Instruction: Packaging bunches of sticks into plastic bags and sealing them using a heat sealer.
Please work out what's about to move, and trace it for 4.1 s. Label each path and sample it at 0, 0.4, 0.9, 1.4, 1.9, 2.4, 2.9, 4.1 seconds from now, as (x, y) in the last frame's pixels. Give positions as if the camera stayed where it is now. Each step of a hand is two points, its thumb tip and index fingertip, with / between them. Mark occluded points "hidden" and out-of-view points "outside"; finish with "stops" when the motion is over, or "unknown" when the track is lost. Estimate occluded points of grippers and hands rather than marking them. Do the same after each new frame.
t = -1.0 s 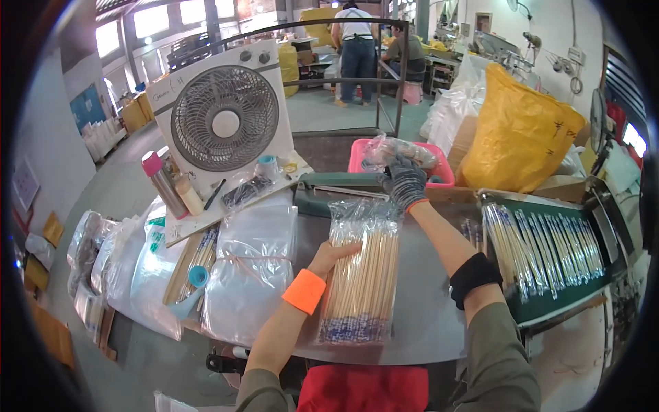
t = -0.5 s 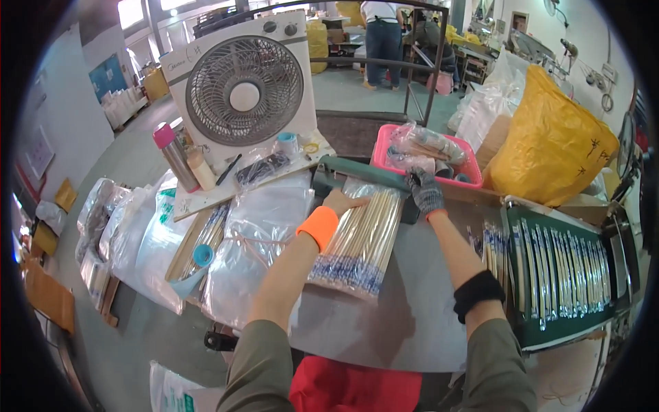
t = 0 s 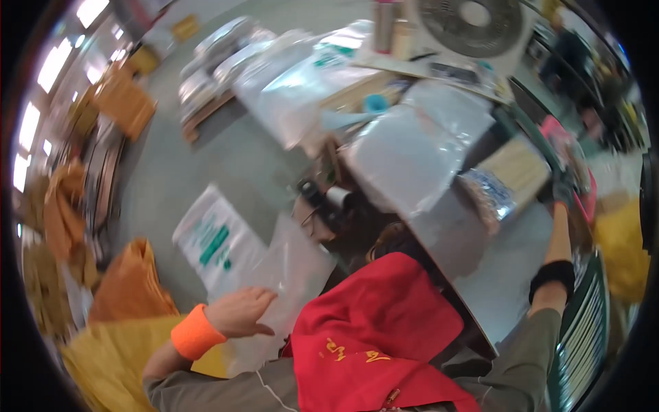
clear bag filled with chopsticks: (505, 183) (472, 197) (304, 269) hidden hidden hidden hidden hidden
large clear plastic bag with green print: (286, 283) (273, 292) (276, 302) (286, 302) (358, 303) hidden hidden hidden
large bunch of wrapped chopsticks: (560, 283) (560, 283) (560, 283) (560, 283) (560, 283) (544, 266) (515, 250) (487, 242)
small bunch of wrapped chopsticks: hidden hidden hidden hidden hidden hidden (559, 301) (530, 252)
left hand: (277, 331)/(281, 301) (301, 334)/(296, 318) (258, 358)/(261, 351) (258, 373)/(259, 369) (379, 290)/(388, 287) (549, 250)/(548, 222) (506, 265)/(512, 244) (473, 222)/(471, 195)
right hand: (560, 166)/(571, 162) (496, 196)/(490, 191) (310, 271)/(307, 238) (327, 279)/(321, 272) (492, 337)/(504, 333) (505, 333)/(516, 334) (515, 275)/(520, 274) (514, 261)/(529, 266)

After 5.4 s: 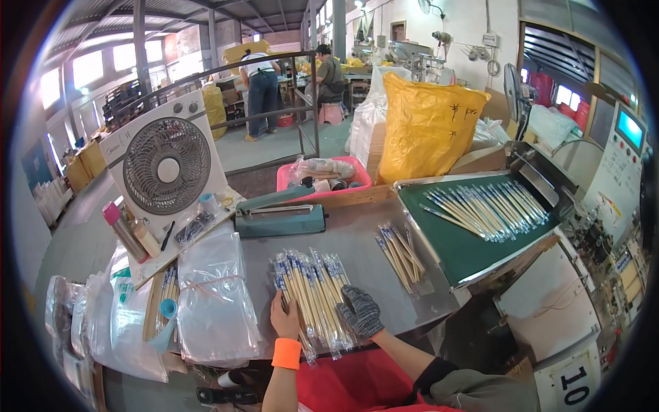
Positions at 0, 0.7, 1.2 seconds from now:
small bunch of wrapped chopsticks: (399, 255) (399, 255) (393, 244)
left hand: (292, 301)/(280, 291) (307, 304)/(282, 288) (305, 298)/(287, 287)
right hand: (341, 306)/(347, 289) (342, 305)/(347, 289) (397, 268)/(405, 251)

